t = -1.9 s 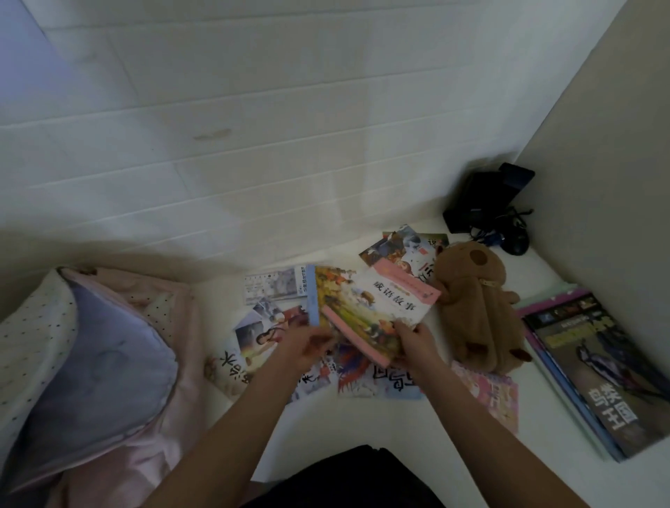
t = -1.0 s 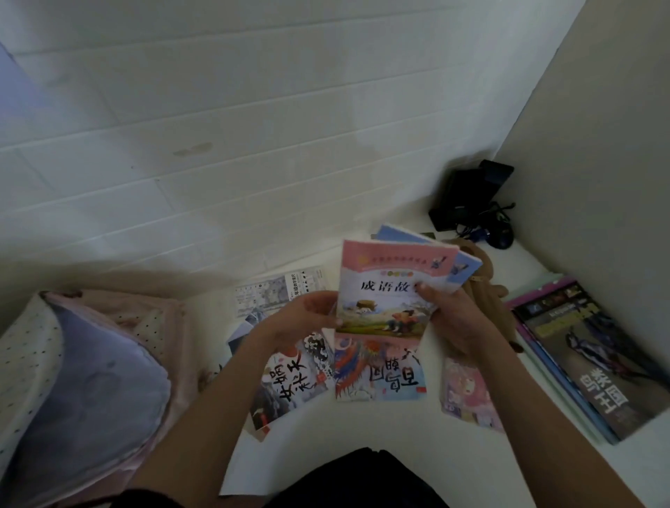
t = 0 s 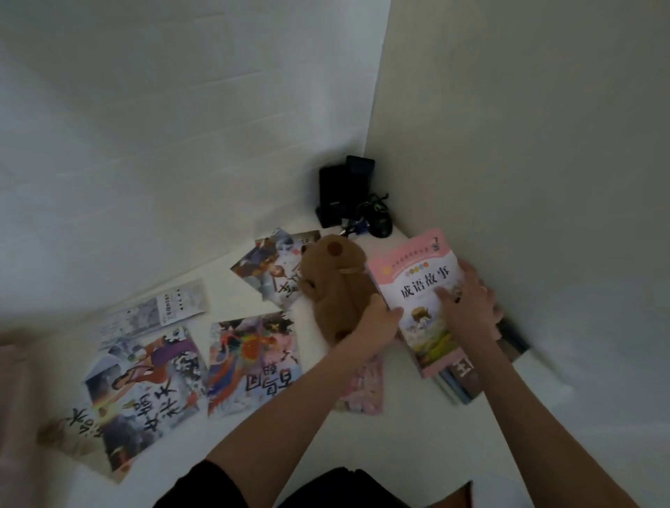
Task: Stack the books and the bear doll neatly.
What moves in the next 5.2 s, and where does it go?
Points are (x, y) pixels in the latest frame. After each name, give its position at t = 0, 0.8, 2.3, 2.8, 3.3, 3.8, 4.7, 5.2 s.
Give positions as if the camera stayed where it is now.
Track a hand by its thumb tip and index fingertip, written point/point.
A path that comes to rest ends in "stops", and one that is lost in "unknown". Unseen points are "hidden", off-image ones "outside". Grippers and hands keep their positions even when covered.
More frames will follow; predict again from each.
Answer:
pink-bordered storybook: (424, 299) (464, 328) stops
Mulan picture book: (274, 267) (274, 267) (287, 259) (267, 272) (238, 274) (236, 292) (227, 306) (238, 297)
green White Snake picture book: (306, 239) (306, 239) (306, 239) (278, 240) (229, 235) (190, 250) hidden hidden
left hand: (403, 309)/(396, 299) (322, 308)/(334, 303) (277, 260)/(264, 238) (246, 271)/(245, 270) (200, 271)/(197, 269) (147, 282)/(148, 279) (215, 307)/(224, 283) (217, 291)/(222, 284)
right hand: (440, 287)/(461, 264) (359, 326)/(353, 297) (269, 291)/(299, 271) (274, 307)/(284, 275) (252, 291)/(268, 286) (256, 298)/(270, 286) (239, 297)/(259, 271) (257, 282)/(272, 286)

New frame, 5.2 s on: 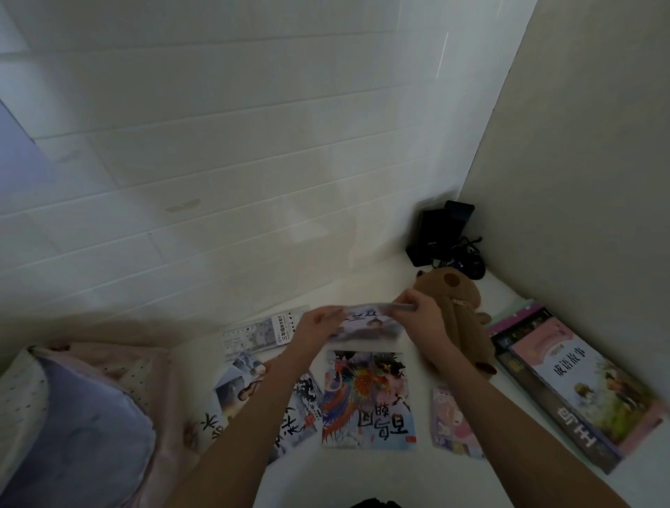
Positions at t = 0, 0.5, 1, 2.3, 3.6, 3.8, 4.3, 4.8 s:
Mulan picture book: (365, 322) (346, 327) (302, 335) (325, 326) hidden hidden hidden hidden
phoenix picture book: (367, 400) (367, 400) (362, 395) (351, 322) (376, 343) (384, 364) (358, 381) (358, 381)
Nuwa goddess picture book: (276, 408) (276, 408) (276, 408) (276, 408) (276, 408) (275, 410) (279, 385) (338, 348)
left hand: (347, 314)/(350, 308) (327, 345)/(326, 346) (297, 343)/(256, 315) (300, 294)/(317, 315) (334, 376)/(322, 340) (297, 396)/(269, 349) (293, 355)/(293, 342) (321, 347)/(292, 315)
right hand: (381, 309)/(395, 314) (381, 339)/(414, 300) (357, 394)/(388, 356) (312, 330)/(301, 317) (396, 333)/(398, 337) (402, 345)/(425, 325) (310, 362)/(323, 320) (375, 354)/(382, 341)

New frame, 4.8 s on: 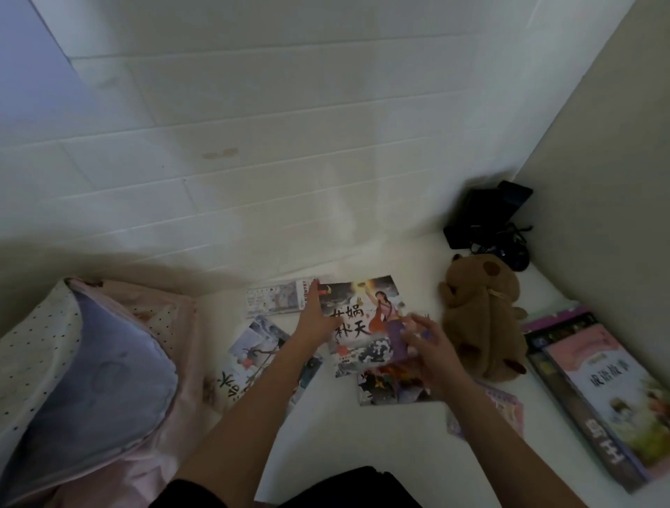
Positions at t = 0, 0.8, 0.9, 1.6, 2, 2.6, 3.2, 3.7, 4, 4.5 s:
Nuwa goddess picture book: (364, 324) (397, 355) (397, 355) (396, 369) (396, 369) hidden hidden hidden hidden hidden
beige Da Yu picture book: (258, 369) (260, 379) (262, 379) (283, 367) (375, 304) (403, 349) (391, 320) (397, 338) (415, 327) (569, 358)
left hand: (345, 319)/(318, 282) (286, 371)/(284, 330) (286, 368)/(280, 330) (292, 314)/(271, 312) (349, 321)/(348, 320) (368, 339)/(359, 338) (372, 330)/(367, 315) (368, 351)/(370, 326) (397, 331)/(381, 334) (550, 366)/(556, 364)
right hand: (400, 334)/(408, 323) (368, 354)/(367, 337) (370, 354)/(370, 339) (357, 352)/(360, 338) (381, 325)/(389, 315) (413, 342)/(444, 341) (396, 332)/(391, 317) (398, 353)/(396, 338) (417, 338)/(421, 325) (585, 332)/(614, 321)

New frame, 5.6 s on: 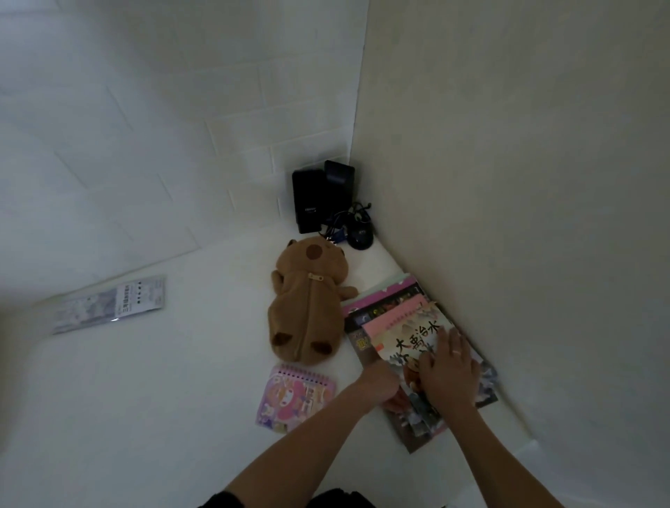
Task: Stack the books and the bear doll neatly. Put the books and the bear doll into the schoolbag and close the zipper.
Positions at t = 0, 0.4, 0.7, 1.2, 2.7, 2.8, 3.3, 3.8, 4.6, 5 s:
narrow gray-and-white packet: (110, 304) (110, 304) (110, 304) (107, 304) (411, 343) (411, 342) (429, 353) (429, 353) hidden hidden
brown plush bear doll: (309, 300) (309, 300) (309, 300) (309, 300) (309, 300) (309, 296) (323, 279) (430, 323) stops
small pink spiral notebook: (295, 399) (295, 399) (295, 399) (295, 399) (295, 399) (295, 399) (295, 399) (295, 399) (328, 370) (318, 371)
left hand: (396, 378)/(396, 382) (370, 353)/(371, 366) (242, 315)/(246, 314) (136, 320)/(125, 280) (357, 336)/(353, 312) (346, 335)/(317, 284) (348, 284)/(310, 278) (366, 366)/(364, 339) (281, 372)/(280, 370) outside
right hand: (426, 351)/(441, 331) (400, 348)/(415, 335) (292, 324)/(298, 307) (195, 352)/(191, 327) (414, 347)/(437, 313) (414, 347)/(429, 305) (353, 285)/(348, 271) (428, 325)/(439, 306) (313, 372)/(319, 348) (85, 354)/(85, 328)

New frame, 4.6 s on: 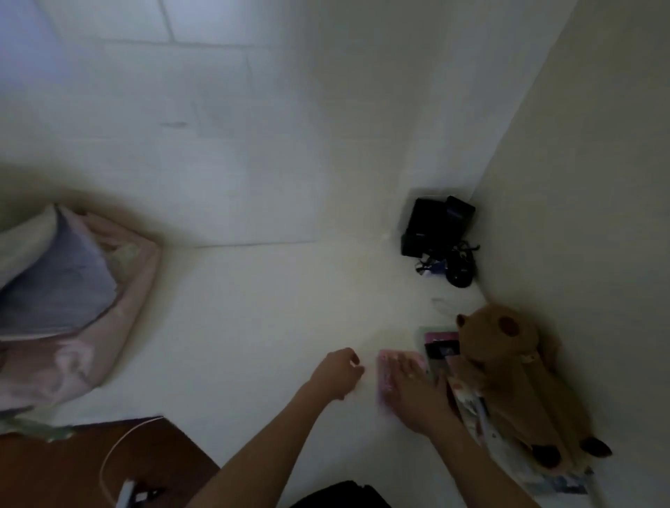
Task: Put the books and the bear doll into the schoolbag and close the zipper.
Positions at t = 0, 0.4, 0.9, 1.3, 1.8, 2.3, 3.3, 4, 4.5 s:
beige Da Yu picture book: (502, 446) (502, 446) (502, 446) (502, 446) (502, 446) (502, 446) (502, 446) (493, 472) (475, 482)
brown plush bear doll: (522, 384) (522, 384) (522, 384) (522, 384) (522, 384) (522, 384) (522, 384) (503, 380) (486, 391)
pink polka-dot schoolbag: (68, 304) outside (33, 304) (111, 241) (319, 316) (304, 306) (315, 313) stops
stack of large magazines: (461, 398) (461, 398) (461, 398) (461, 398) (461, 398) (461, 398) hidden (471, 452) (457, 469)
left hand: (359, 366)/(357, 365) (107, 251)/(68, 219) (38, 242)/(44, 246) unknown
right hand: (388, 378)/(394, 361) (224, 291)/(227, 272) (80, 257)/(103, 267) (82, 170)/(127, 157) (278, 340)/(283, 333) (371, 244)/(373, 240) (450, 289)/(449, 287) (510, 363)/(517, 382) (492, 376)/(532, 392)

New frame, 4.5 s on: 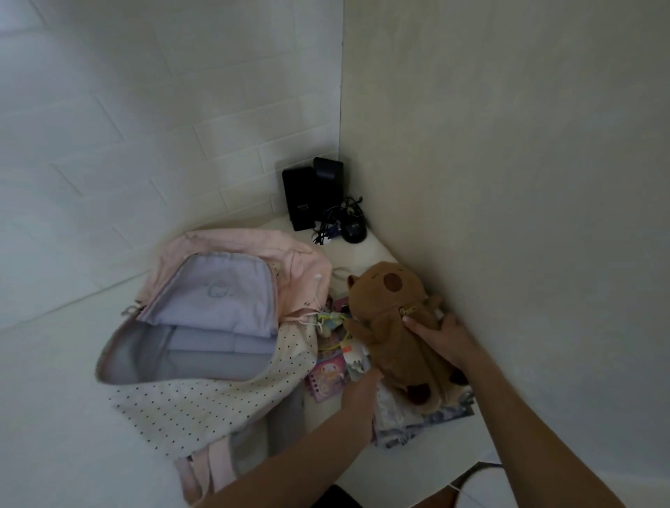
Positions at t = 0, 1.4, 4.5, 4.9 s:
beige Da Yu picture book: (419, 414) (417, 460) (98, 390) hidden
brown plush bear doll: (404, 332) (415, 363) (149, 346) hidden
pink polka-dot schoolbag: (217, 335) (217, 335) (159, 317) (191, 322)
stack of large magazines: (398, 414) (406, 467) (45, 403) hidden
left hand: (391, 368)/(383, 379) (382, 360)/(381, 380) (96, 295)/(78, 301) unknown
right hand: (401, 319)/(442, 315) (439, 368)/(432, 369) (183, 301)/(203, 284) unknown

